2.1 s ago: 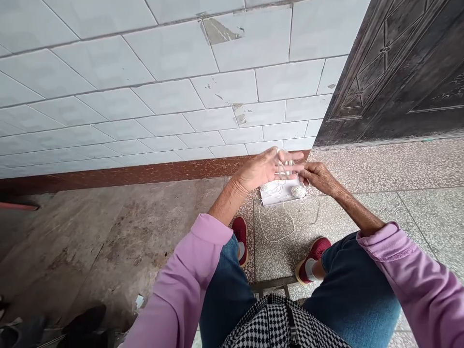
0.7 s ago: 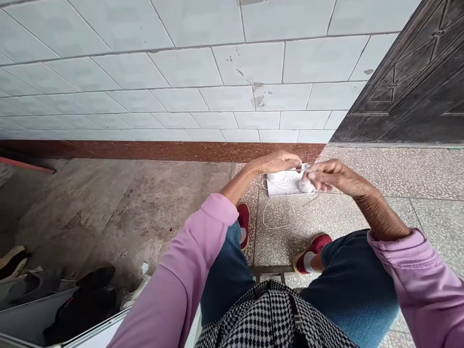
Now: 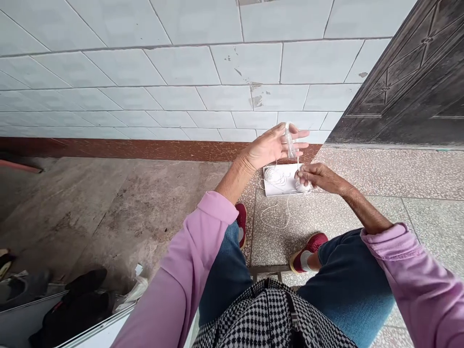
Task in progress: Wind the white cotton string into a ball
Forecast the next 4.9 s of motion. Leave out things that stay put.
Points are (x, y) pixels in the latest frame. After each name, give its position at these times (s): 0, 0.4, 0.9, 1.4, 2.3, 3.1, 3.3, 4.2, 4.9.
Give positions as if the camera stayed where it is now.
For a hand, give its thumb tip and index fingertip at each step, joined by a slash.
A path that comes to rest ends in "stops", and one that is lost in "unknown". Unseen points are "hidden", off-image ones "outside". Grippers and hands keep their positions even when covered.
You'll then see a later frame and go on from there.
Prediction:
white cotton string bundle: (289, 141) (289, 154) (303, 163) (289, 151) (269, 132) (284, 134) (287, 147) (282, 142) (289, 135)
left hand: (290, 122)/(299, 134) (295, 149)/(294, 159) (308, 151)/(313, 162) unknown
right hand: (294, 175)/(299, 183) (294, 203)/(290, 209) (305, 164)/(311, 175) (294, 188)/(287, 192) (290, 185)/(286, 190) (284, 189)/(284, 195) (285, 190)/(282, 196) (286, 177)/(284, 183) (286, 179)/(286, 184)

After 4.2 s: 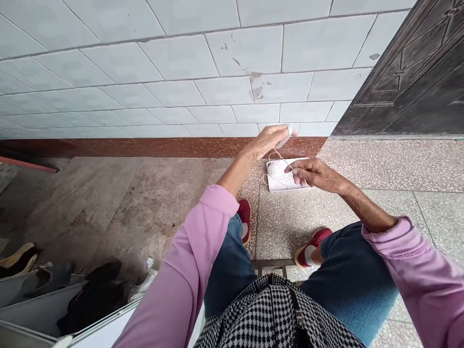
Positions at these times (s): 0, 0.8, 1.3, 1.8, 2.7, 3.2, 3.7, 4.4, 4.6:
white cotton string bundle: (286, 135) (293, 128) (304, 170) (280, 132) (291, 151) (298, 134) (293, 151) (285, 127) (295, 163)
right hand: (290, 173)/(288, 178) (290, 175)/(290, 180) (315, 150)/(322, 162) (292, 188)/(287, 193) (299, 176)/(294, 180) (299, 162)/(301, 168) (297, 180)/(294, 186) (291, 188)/(288, 195) (307, 165)/(304, 173)

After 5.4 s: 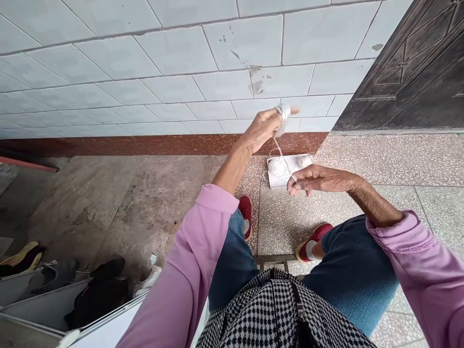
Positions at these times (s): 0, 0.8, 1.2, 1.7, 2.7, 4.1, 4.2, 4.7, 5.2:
white cotton string bundle: (283, 118) (299, 143) (300, 150) (309, 146) (319, 144) (319, 139) (317, 141) (321, 139) (307, 132)
left hand: (292, 109)/(299, 115) (309, 125)/(325, 140) (309, 138)/(320, 150) (302, 129)/(301, 147) (312, 158)/(308, 160) (318, 146)/(315, 137) (316, 146)/(313, 139) (320, 141)/(314, 141) (310, 132)/(304, 134)
right hand: (292, 188)/(290, 194) (309, 159)/(299, 150) (324, 142)/(319, 124) (320, 148)/(316, 150) (320, 152)/(314, 136) (318, 144)/(320, 139) (316, 144)/(317, 136) (321, 140)/(320, 135) (307, 154)/(304, 165)

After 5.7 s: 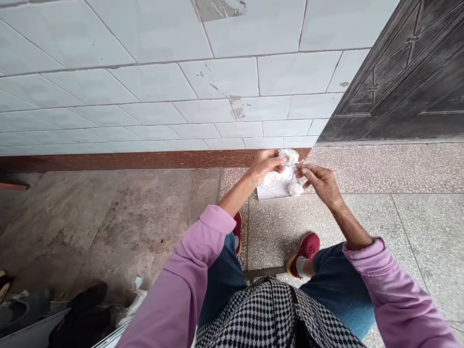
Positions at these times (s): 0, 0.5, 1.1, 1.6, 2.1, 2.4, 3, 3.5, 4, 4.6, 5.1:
white cotton string bundle: (289, 158) (298, 171) (301, 180) (299, 177) (298, 170) (300, 172) (289, 169) (293, 164) (303, 173) (297, 163) (301, 173)
left hand: (289, 160)/(284, 160) (292, 174)/(296, 170) (293, 181)/(302, 178) (292, 179)/(304, 174) (297, 173)/(295, 167) (303, 175)/(298, 173) (288, 172)/(285, 169) (294, 166)/(288, 164) (303, 177)/(299, 171) (300, 164)/(293, 163) (303, 173)/(299, 171)
right hand: (299, 170)/(293, 171) (305, 166)/(298, 163) (299, 170)/(300, 170) (303, 175)/(304, 180) (302, 175)/(298, 164) (301, 171)/(302, 174) (294, 177)/(295, 186) (292, 177)/(292, 186) (306, 166)/(307, 175) (292, 175)/(293, 183) (305, 164)/(309, 176)

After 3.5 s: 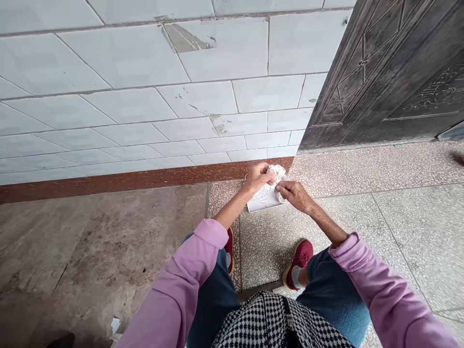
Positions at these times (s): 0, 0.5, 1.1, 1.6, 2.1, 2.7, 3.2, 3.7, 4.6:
white cotton string bundle: (276, 174) (286, 182) (280, 173) (284, 182) (282, 187) (279, 181) (281, 172) (284, 181) (285, 184)
left hand: (277, 175)/(271, 174) (286, 185)/(283, 180) (282, 173)/(276, 172) (285, 182)/(282, 179) (281, 192)/(279, 188) (280, 184)/(276, 180) (283, 176)/(276, 170) (284, 177)/(280, 175) (287, 187)/(285, 184)
right hand: (276, 187)/(277, 195) (288, 174)/(291, 183) (276, 185)/(278, 192) (287, 174)/(293, 184) (287, 175)/(292, 183) (283, 179)/(286, 186) (278, 179)/(287, 187) (281, 179)/(290, 188) (287, 177)/(288, 186)

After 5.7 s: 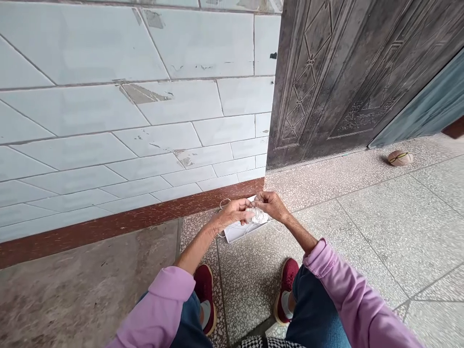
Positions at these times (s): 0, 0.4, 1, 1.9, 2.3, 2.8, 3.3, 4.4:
white cotton string bundle: (255, 211) (254, 210) (243, 204) (236, 192) (244, 201) (255, 200) (250, 196) (239, 194)
left hand: (256, 214)/(253, 210) (255, 216)/(252, 202) (244, 207)/(244, 202) (239, 193)/(233, 192) (250, 203)/(240, 198) (255, 206)/(251, 194) (251, 199)/(248, 192) (245, 196)/(239, 195)
right hand: (247, 203)/(258, 205) (250, 198)/(258, 202) (244, 209)/(256, 214) (248, 211)/(253, 219) (247, 210)/(253, 216) (251, 199)/(259, 205) (247, 202)/(254, 206) (243, 212)/(249, 220)

